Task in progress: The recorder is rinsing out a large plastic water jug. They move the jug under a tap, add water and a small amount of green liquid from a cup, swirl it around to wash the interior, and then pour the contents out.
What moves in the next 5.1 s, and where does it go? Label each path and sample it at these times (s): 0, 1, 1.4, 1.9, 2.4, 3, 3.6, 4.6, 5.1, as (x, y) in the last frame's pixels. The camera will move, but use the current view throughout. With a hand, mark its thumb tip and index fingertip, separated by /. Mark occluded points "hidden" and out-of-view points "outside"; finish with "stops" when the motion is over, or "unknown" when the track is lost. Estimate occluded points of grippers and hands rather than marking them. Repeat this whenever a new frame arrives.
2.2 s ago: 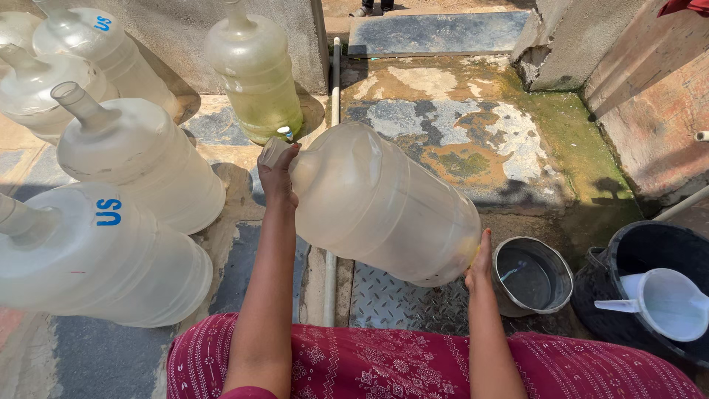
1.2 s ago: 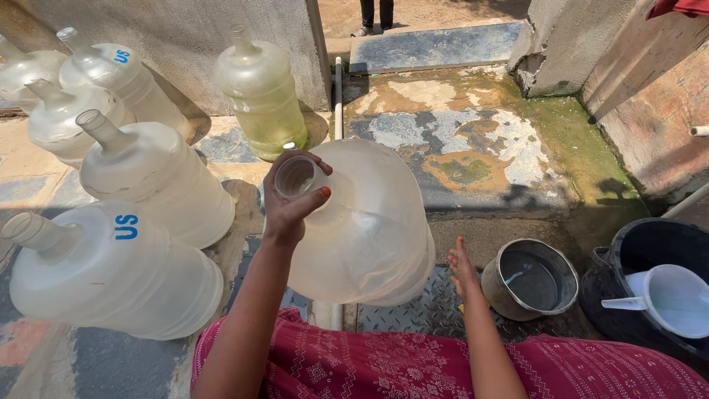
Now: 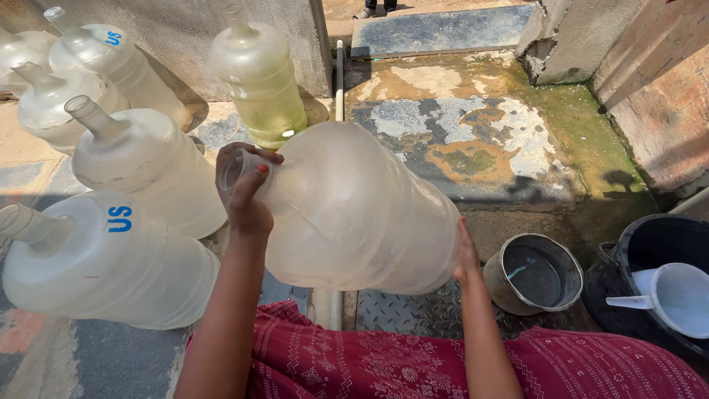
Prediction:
large clear plastic water jug: (352, 211) (404, 122) (405, 216) (400, 143) (397, 207) (399, 211) (399, 200) (403, 210) (390, 181)
left hand: (262, 173)/(252, 152) (262, 175)/(272, 173) (276, 203)/(281, 217) (230, 162)/(241, 160) (264, 198)/(265, 202) (267, 203)/(269, 209) (265, 197)/(267, 202) (267, 200)/(269, 208) (241, 173)/(246, 171)
right hand: (464, 222)/(449, 220) (546, 188)/(554, 118) (505, 193)/(513, 195) (586, 168)/(539, 146) (499, 194)/(497, 185) (498, 191)/(500, 187) (503, 185)/(503, 175) (500, 187)/(504, 188) (552, 161)/(535, 162)

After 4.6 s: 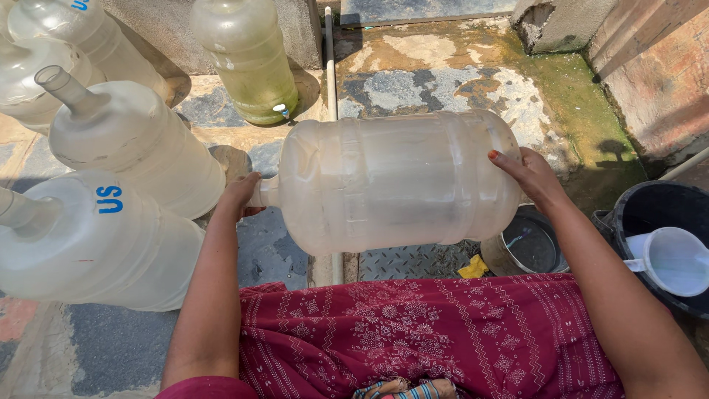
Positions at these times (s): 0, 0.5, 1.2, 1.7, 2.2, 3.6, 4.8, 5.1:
large clear plastic water jug: (395, 183) (384, 152) (400, 127) (400, 173) (397, 174) (408, 181) (401, 180) (402, 140)
left hand: (256, 174)/(259, 183) (227, 145)/(232, 143) (224, 150)/(235, 146) (259, 170)/(265, 181) (257, 168)/(263, 183) (254, 174)/(264, 194) (263, 173)/(270, 189) (238, 152)/(246, 152)
right hand: (495, 157)/(498, 159) (549, 128)/(530, 132) (573, 139)/(542, 118) (508, 157)/(507, 151) (504, 156)/(501, 152) (534, 141)/(532, 161) (505, 155)/(502, 155) (564, 131)/(541, 128)

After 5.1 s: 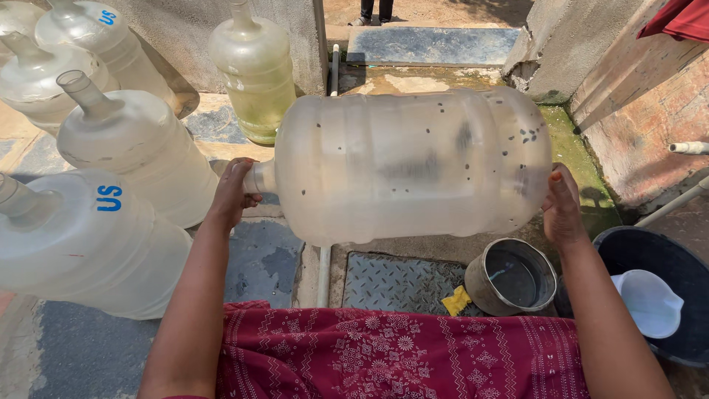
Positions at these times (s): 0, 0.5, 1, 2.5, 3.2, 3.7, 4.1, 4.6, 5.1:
large clear plastic water jug: (405, 166) (407, 193) (415, 189) (409, 200) (413, 171) (408, 178) (404, 203) (402, 198) (408, 208)
left hand: (247, 164)/(255, 166) (273, 176)/(277, 193) (274, 178)/(278, 195) (271, 183)/(278, 202) (263, 166)/(259, 178) (266, 168)/(268, 181) (271, 183)/(275, 201) (265, 185)/(269, 201) (271, 190)/(274, 208)
right hand: (557, 171)/(537, 167) (512, 178)/(510, 179) (531, 183)/(523, 174) (517, 187)/(510, 187) (548, 187)/(534, 161) (537, 187)/(525, 172) (503, 195)/(511, 187) (502, 192)/(510, 183) (503, 187)/(511, 189)

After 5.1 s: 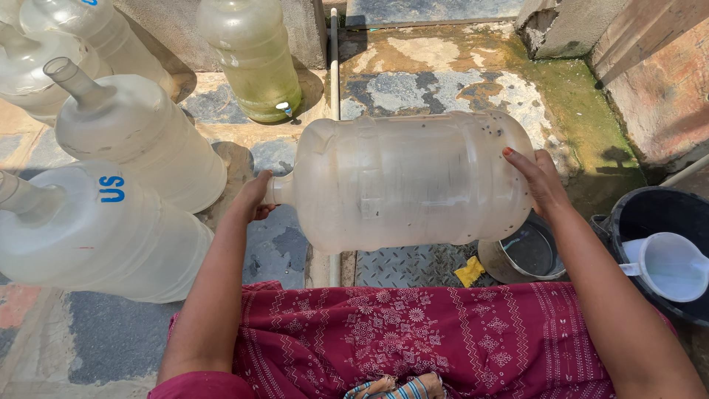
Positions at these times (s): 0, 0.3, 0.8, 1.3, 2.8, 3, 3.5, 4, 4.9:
large clear plastic water jug: (408, 182) (403, 184) (405, 185) (407, 185) (411, 154) (414, 150) (409, 152) (410, 181) (410, 180)
left hand: (267, 173)/(272, 191) (266, 172)/(273, 187) (268, 172)/(274, 189) (267, 171)/(275, 189) (253, 156)/(267, 164) (256, 156)/(266, 161) (246, 148)/(256, 150) (262, 161)/(270, 192) (264, 164)/(272, 192)
right hand: (507, 154)/(516, 155) (508, 154)/(517, 153) (507, 153)/(514, 157) (511, 152)/(509, 155) (554, 143)/(542, 144) (559, 145)/(543, 125) (556, 145)/(534, 128) (534, 153)/(523, 154) (531, 148)/(517, 149)

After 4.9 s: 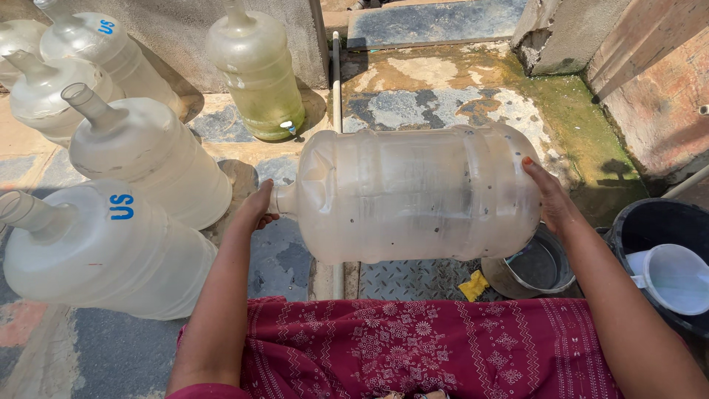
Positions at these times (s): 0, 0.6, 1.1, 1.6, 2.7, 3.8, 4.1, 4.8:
large clear plastic water jug: (412, 194) (413, 198) (414, 199) (413, 200) (405, 186) (410, 192) (412, 210) (402, 205)
left hand: (270, 180)/(277, 207) (271, 183)/(277, 211) (272, 184)/(278, 213) (274, 188)/(280, 213) (262, 176)/(273, 192) (270, 189)/(278, 203) (276, 191)/(282, 213) (265, 187)/(272, 214)
right hand: (529, 162)/(516, 163) (528, 161)/(518, 164) (527, 164)/(524, 163) (530, 160)/(519, 163) (530, 169)/(517, 161) (507, 176)/(517, 167) (504, 179)/(516, 180) (497, 172)/(501, 179)

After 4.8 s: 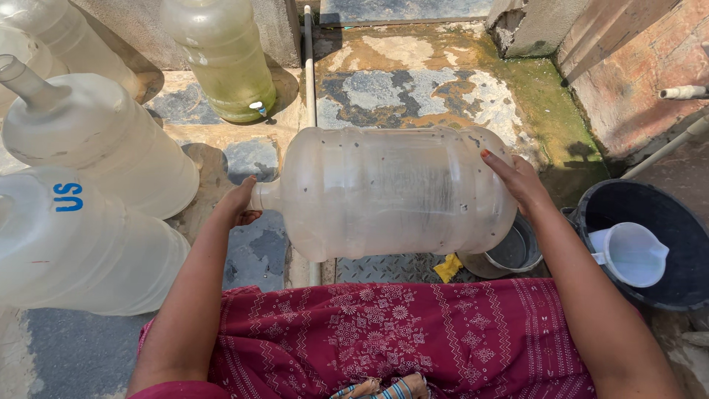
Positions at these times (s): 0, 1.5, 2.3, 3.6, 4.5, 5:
large clear plastic water jug: (393, 193) (405, 170) (406, 178) (399, 173) (402, 181) (399, 184)
left hand: (254, 178)/(262, 204) (252, 160)/(261, 173) (260, 167)/(275, 187) (257, 173)/(271, 191) (256, 182)/(270, 202) (259, 181)/(272, 201)
right hand: (489, 157)/(493, 164) (508, 157)/(513, 144) (514, 154)/(519, 143) (523, 142)/(512, 138) (517, 142)/(506, 143) (519, 145)/(511, 144)

